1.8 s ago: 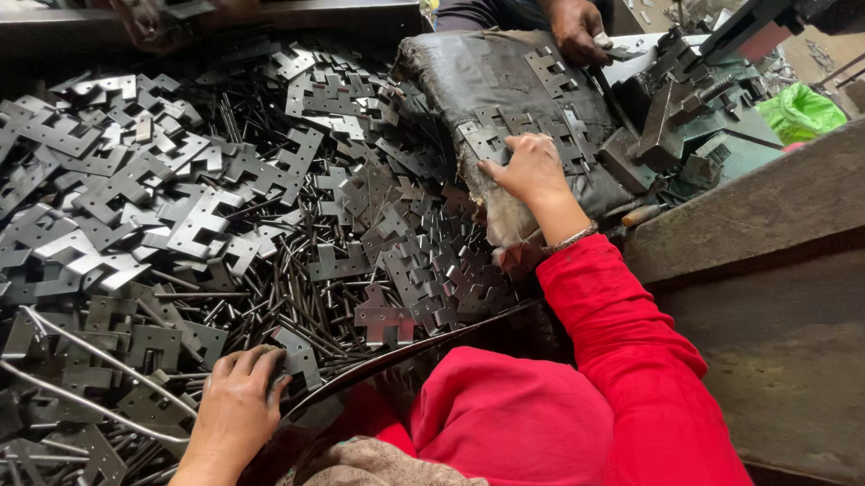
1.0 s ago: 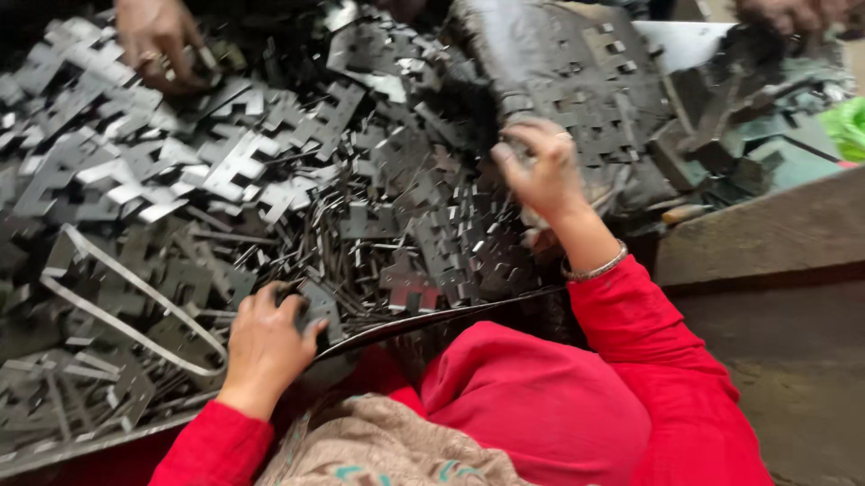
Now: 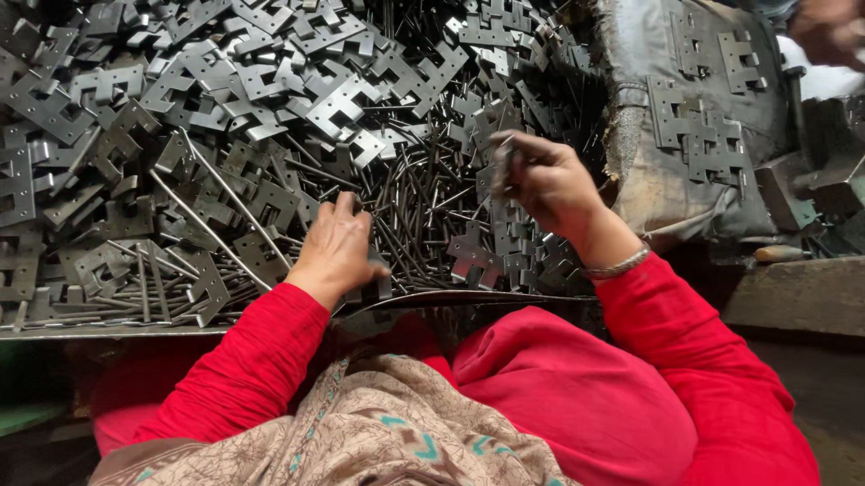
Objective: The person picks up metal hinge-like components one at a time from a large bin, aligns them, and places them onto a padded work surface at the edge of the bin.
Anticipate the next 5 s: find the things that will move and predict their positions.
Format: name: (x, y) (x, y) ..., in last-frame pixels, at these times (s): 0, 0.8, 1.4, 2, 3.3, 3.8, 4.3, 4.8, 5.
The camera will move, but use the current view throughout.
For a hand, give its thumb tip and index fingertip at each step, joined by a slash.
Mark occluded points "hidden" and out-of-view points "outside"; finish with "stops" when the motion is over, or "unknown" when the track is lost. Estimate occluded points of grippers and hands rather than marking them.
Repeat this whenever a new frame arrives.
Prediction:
notched steel hinge leaf: (377, 274) (347, 279) (347, 279) hidden hidden hidden hidden hidden hidden
notched steel hinge leaf: hidden (323, 205) (184, 218) (360, 262) (680, 131) stops
tabbed steel hinge leaf: (503, 169) (410, 223) (414, 222) (419, 222) hidden hidden hidden hidden hidden
notched steel hinge leaf: hidden hidden hidden hidden (364, 235) (374, 239) (413, 241) (372, 192) (348, 218)
tabbed steel hinge leaf: hidden hidden hidden hidden hidden (472, 249) (516, 178) (514, 199) (485, 199)
left hand: (386, 274)/(361, 227) (310, 215)/(314, 204) (187, 232)/(132, 171) (325, 224)/(362, 214) (370, 225)/(366, 214) (364, 221)/(379, 212) (395, 258)/(424, 228) (383, 197)/(385, 189) (368, 191)/(378, 178)
right hand: (512, 158)/(495, 142) (420, 234)/(398, 195) (423, 244)/(423, 233) (427, 252)/(412, 223) (511, 194)/(526, 173) (481, 259)/(480, 244) (530, 182)/(535, 177) (522, 195)/(514, 181) (495, 204)/(487, 175)

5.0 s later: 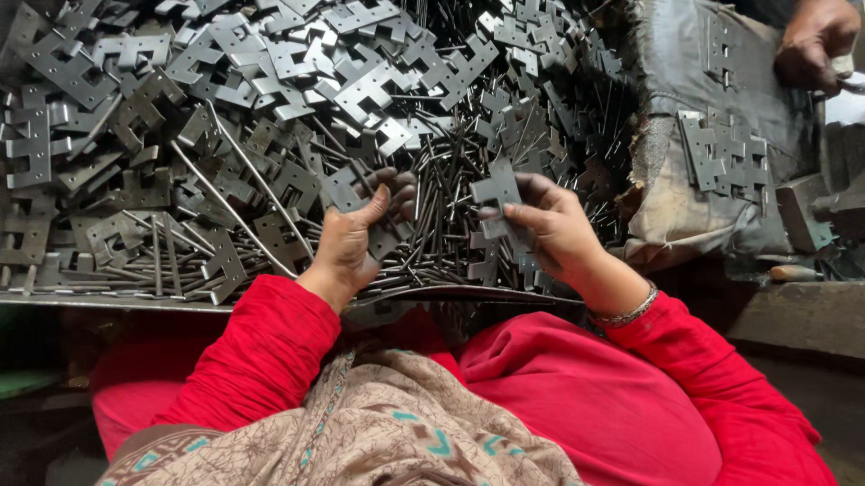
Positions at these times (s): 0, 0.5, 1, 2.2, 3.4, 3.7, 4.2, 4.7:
notched steel hinge leaf: (358, 209) (454, 192) (510, 185) (712, 118) hidden hidden hidden hidden
tabbed steel hinge leaf: (497, 200) (460, 187) (516, 185) (716, 119) hidden hidden hidden hidden
notched steel hinge leaf: hidden hidden hidden (351, 152) (403, 230) (405, 235) (499, 179) (722, 84)
tabbed steel hinge leaf: hidden hidden hidden (506, 185) (447, 216) (410, 234) (505, 179) (723, 84)
left hand: (381, 184)/(391, 171) (449, 211)/(453, 183) (270, 172)/(271, 158) (377, 162)/(377, 162) (426, 223)/(440, 203) (353, 192)/(414, 192) (339, 279)/(310, 221) (228, 284)/(226, 239)
right hand: (507, 206)/(501, 176) (485, 216)/(476, 169) (536, 202)/(527, 168) (489, 220)/(510, 183) (476, 225)/(441, 183) (457, 277)/(409, 256) (541, 205)/(515, 168) (730, 118)/(732, 96)

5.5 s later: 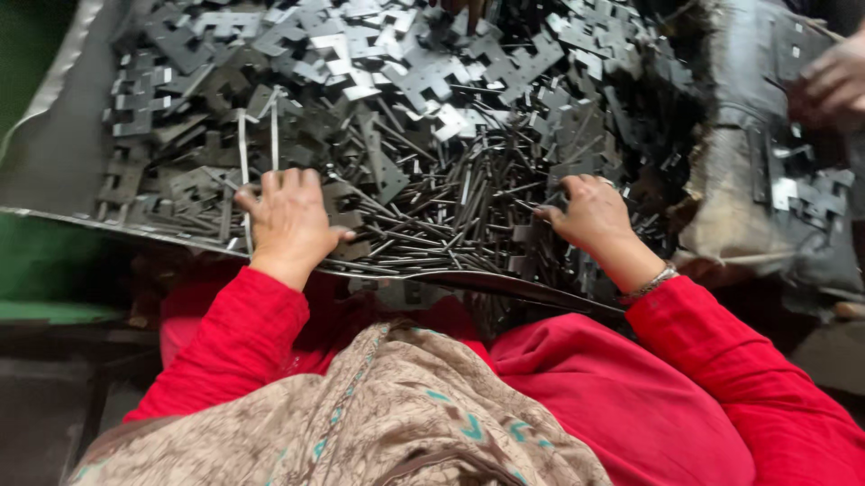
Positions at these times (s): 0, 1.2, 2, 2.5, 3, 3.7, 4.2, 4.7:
notched steel hinge leaf: (346, 232) (366, 154) (427, 200) (529, 178) (780, 134) (769, 155) (769, 155) hidden
tabbed steel hinge leaf: (554, 203) (531, 212) (532, 173) (541, 176) (786, 135) (773, 156) (773, 156) hidden
notched steel hinge leaf: hidden hidden hidden hidden (437, 203) (400, 132) (491, 198) (391, 163)
tabbed steel hinge leaf: hidden hidden hidden hidden hidden (615, 217) (647, 199) (712, 137)
left hand: (348, 235)/(310, 183) (381, 175)/(388, 172) (433, 174)/(450, 162) (473, 232)/(472, 181) (405, 222)/(416, 188) (400, 156)/(393, 95) (453, 197)/(450, 198) (362, 121)/(387, 116)
right hand: (538, 212)/(564, 184) (562, 196)/(559, 188) (553, 208)/(549, 174) (543, 209)/(540, 164) (758, 175)/(799, 120) (528, 244)/(533, 194) (572, 225)/(574, 217) (578, 204)/(576, 171)

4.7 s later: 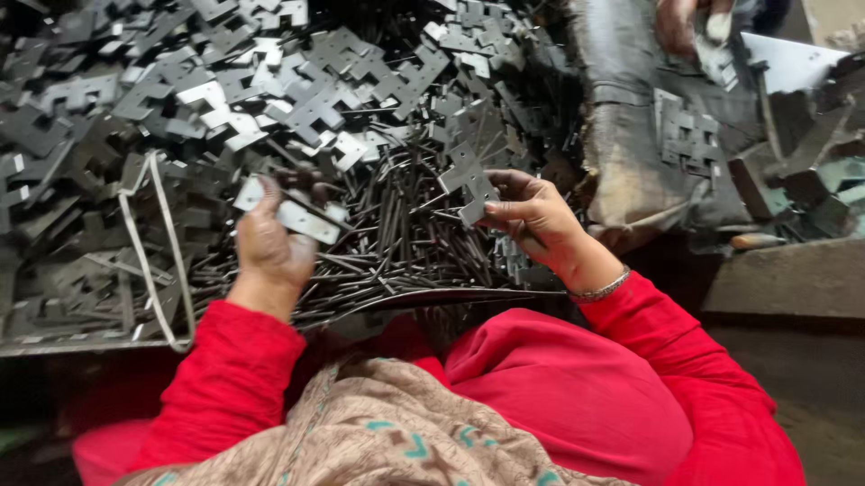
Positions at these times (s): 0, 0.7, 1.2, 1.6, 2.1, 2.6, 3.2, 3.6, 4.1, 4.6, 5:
notched steel hinge leaf: (289, 212) (342, 272) outside (719, 95) (662, 134) (662, 134) (662, 134) (662, 134) hidden hidden hidden
tabbed steel hinge leaf: (469, 182) (346, 269) outside (722, 96) (666, 133) (666, 133) (666, 133) (666, 133) hidden hidden hidden
notched steel hinge leaf: hidden hidden hidden (274, 182) (345, 148) (399, 203) (408, 225) (471, 189) (672, 84) (644, 124) (644, 124)
tabbed steel hinge leaf: hidden hidden hidden hidden (499, 191) (483, 225) (450, 179) (476, 188) (677, 84) (648, 125) (648, 125)
notched steel hinge leaf: hidden hidden hidden hidden hidden hidden hidden hidden (357, 177) (320, 170) (421, 205)
tabbed steel hinge leaf: hidden hidden hidden hidden hidden hidden hidden hidden hidden (506, 234) (506, 199)
left hand: (264, 169)/(289, 159) (341, 240)/(323, 191) (274, 206)/(293, 172) (246, 156)/(258, 142) (326, 163)/(308, 124) (377, 196)/(387, 190) (383, 181)/(401, 175) (410, 195)/(395, 157) (376, 188)/(374, 177) (328, 117)/(354, 120) (415, 208)/(413, 199)
right hand: (495, 203)/(487, 170) (487, 220)/(469, 190) (587, 149)/(585, 116) (630, 138)/(644, 95) (497, 201)/(503, 186) (483, 232)/(468, 202) (469, 205)/(468, 173) (490, 204)/(472, 173) (677, 126)/(700, 78) (502, 266)/(502, 228) (533, 199)/(527, 178)

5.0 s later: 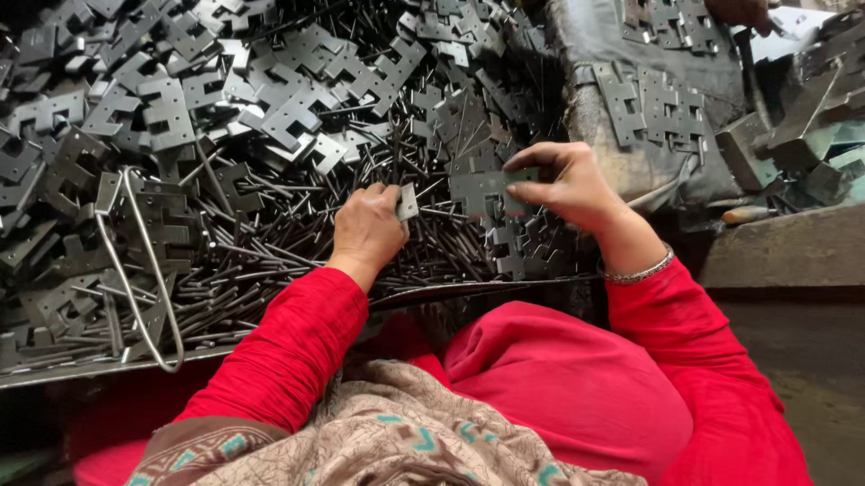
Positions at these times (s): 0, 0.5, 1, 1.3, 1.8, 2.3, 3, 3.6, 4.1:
notched steel hinge leaf: (406, 203) (320, 207) (397, 215) (537, 123) (673, 61) hidden hidden hidden hidden
tabbed steel hinge leaf: (489, 192) (469, 209) (407, 214) (542, 124) (676, 61) hidden hidden hidden hidden
notched steel hinge leaf: hidden hidden hidden hidden (267, 204) (308, 181) (362, 213) (337, 234) (466, 168)
tabbed steel hinge leaf: hidden hidden hidden hidden hidden (470, 153) (473, 173) (441, 171) (471, 167)
left hand: (400, 207)/(398, 198) (316, 167)/(339, 165) (374, 194)/(405, 201) (298, 210)/(267, 151) (274, 215)/(275, 186) (303, 142)/(291, 124) (339, 212)/(338, 217) (343, 199)/(349, 183) (428, 198)/(415, 175)
right hand: (516, 190)/(509, 169) (482, 206)/(473, 186) (416, 257)/(387, 207) (563, 139)/(543, 111) (674, 85)/(684, 45) (477, 173)/(479, 117) (474, 186)/(479, 169) (454, 200)/(463, 161) (494, 182)/(476, 155)

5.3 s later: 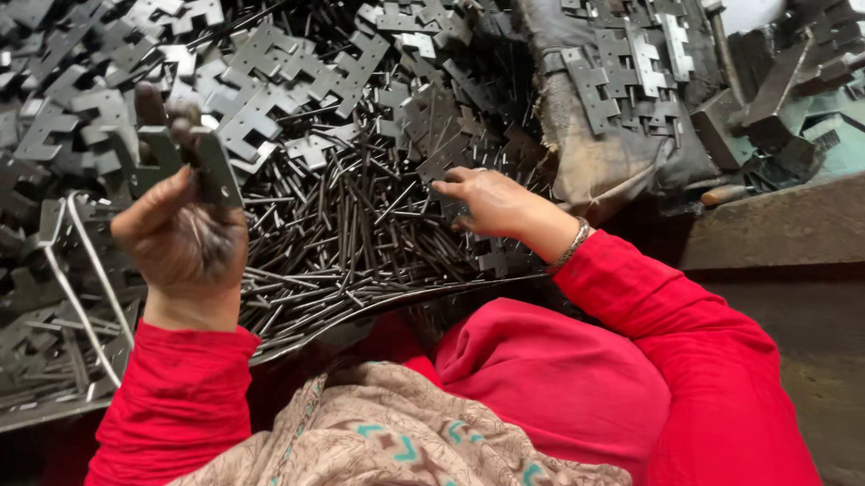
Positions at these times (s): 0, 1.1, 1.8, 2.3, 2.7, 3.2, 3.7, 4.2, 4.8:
notched steel hinge leaf: (176, 162) (279, 211) (377, 208) (556, 92) (615, 55) (601, 106) stops
tabbed steel hinge leaf: (449, 196) (457, 195) (381, 205) (564, 91) (620, 55) (605, 105) stops
notched steel hinge leaf: hidden hidden hidden hidden (216, 214) (365, 230) (358, 276) (330, 285) (287, 248)
left hand: (187, 182)/(166, 113) (257, 186)/(281, 178) (387, 223)/(393, 209) (206, 221)/(228, 187) (230, 233)/(221, 204) (357, 233)/(353, 197) (347, 320)/(333, 241) (325, 294)/(321, 279) (260, 203)/(277, 179)
right hand: (457, 226)/(437, 184) (465, 190)/(455, 169) (418, 244)/(395, 190) (569, 127)/(577, 78) (631, 102)/(633, 48) (481, 190)/(467, 158) (461, 194)/(452, 160) (469, 183)/(454, 158) (454, 193)/(445, 160)

